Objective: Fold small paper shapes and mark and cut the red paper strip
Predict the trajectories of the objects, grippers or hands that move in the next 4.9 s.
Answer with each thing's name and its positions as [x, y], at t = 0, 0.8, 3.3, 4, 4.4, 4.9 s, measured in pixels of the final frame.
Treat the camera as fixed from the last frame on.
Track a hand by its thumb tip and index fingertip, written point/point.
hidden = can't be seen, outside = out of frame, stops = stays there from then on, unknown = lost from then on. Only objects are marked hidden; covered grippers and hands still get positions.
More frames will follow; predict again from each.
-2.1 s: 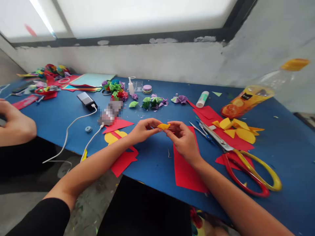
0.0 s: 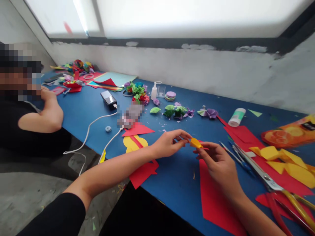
small folded yellow paper: [195, 143] [188, 143] [187, 150] stops
left hand: [188, 141]/[191, 138] [188, 142]/[188, 136] [184, 153]/[184, 153] [187, 152]/[187, 149] [185, 151]/[187, 149] [183, 149]/[186, 149]
right hand: [197, 146]/[198, 144] [191, 151]/[191, 145] [189, 157]/[185, 155] unknown

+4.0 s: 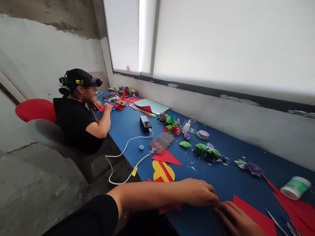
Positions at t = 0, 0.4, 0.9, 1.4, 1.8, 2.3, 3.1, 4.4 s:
left hand: [217, 205]/[217, 203] [214, 204]/[217, 202] [212, 200]/[216, 202] [213, 202]/[216, 200] [213, 201]/[216, 202] [213, 205]/[216, 204] [158, 140]/[159, 139] [160, 143]/[160, 142]

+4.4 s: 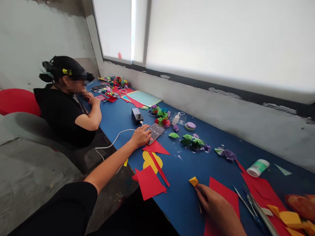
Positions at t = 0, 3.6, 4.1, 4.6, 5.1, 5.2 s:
small folded yellow paper: [193, 182] hidden [215, 185] [218, 186] [222, 188] [222, 188]
left hand: [151, 134]/[151, 133] [216, 187]/[215, 184] [214, 188]/[214, 188] [215, 189]/[216, 188] [218, 191]/[218, 189] [219, 191]/[217, 190]

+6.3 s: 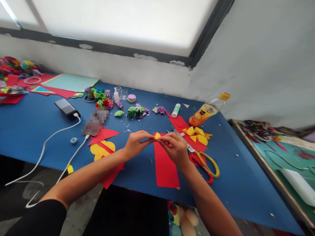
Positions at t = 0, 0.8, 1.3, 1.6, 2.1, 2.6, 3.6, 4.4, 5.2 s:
small folded yellow paper: [157, 136] [157, 138] [157, 136] [155, 139] [155, 137] [152, 155] [154, 135] [155, 132] [154, 131]
left hand: [155, 140]/[155, 139] [153, 139]/[153, 135] [154, 140]/[156, 136] [154, 140]/[154, 140] [153, 138]/[148, 139] [152, 141]/[153, 141] [153, 137]/[154, 135] [153, 136]/[155, 133] [151, 138]/[154, 135]
right hand: [160, 139]/[157, 139] [156, 143]/[156, 134] [158, 139]/[155, 137] [158, 140]/[156, 139] [159, 139]/[157, 140] [153, 144]/[154, 143] [154, 135]/[156, 132] [154, 137]/[155, 133] [154, 137]/[155, 135]

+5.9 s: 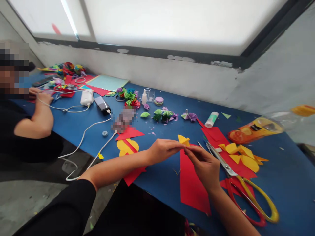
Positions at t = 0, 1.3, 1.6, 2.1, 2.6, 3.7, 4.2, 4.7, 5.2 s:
yellow gourd-shaped paper cutout: [128, 147] [128, 147] [128, 147] [128, 147] [129, 146] [148, 133] stops
narrow red paper strip: [132, 148] [132, 148] [132, 148] [132, 148] [135, 151] [149, 133] stops
notched red paper scrap: [135, 174] [135, 174] [135, 174] [135, 174] [127, 170] [139, 154] stops
left hand: [182, 150]/[184, 147] [142, 128]/[144, 121] [122, 122]/[120, 115] [123, 122]/[120, 115] [132, 176]/[134, 154] [184, 140]/[185, 138] [185, 144]/[187, 144] [186, 144]/[189, 144] [187, 146]/[189, 145]
right hand: [185, 148]/[185, 146] [182, 143]/[185, 142] [180, 143]/[182, 141] [179, 143]/[182, 142] [180, 144]/[181, 143] [191, 144]/[188, 142] [186, 146]/[186, 143] [187, 145]/[186, 143] [188, 148]/[189, 144]

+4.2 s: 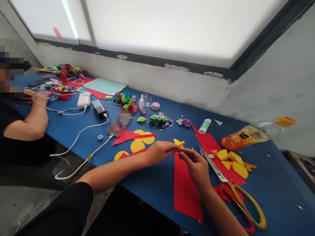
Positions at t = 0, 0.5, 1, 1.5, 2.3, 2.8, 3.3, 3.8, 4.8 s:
small folded yellow paper: [179, 143] [179, 144] [179, 145] [180, 146] [184, 154] [183, 155] [185, 157] [186, 159] [180, 157]
left hand: [178, 150]/[181, 149] [180, 150]/[182, 150] [181, 153]/[182, 151] [180, 153]/[183, 151] [182, 153]/[181, 153] [182, 158]/[181, 157] [181, 160]/[184, 159] [179, 163]/[182, 164] [182, 157]/[177, 150]
right hand: [180, 152]/[180, 149] [181, 151]/[180, 149] [182, 154]/[182, 150] [181, 154]/[182, 149] [185, 154]/[184, 154] [185, 157]/[183, 156] [186, 159]/[186, 157] [191, 162]/[186, 162] [191, 159]/[182, 153]

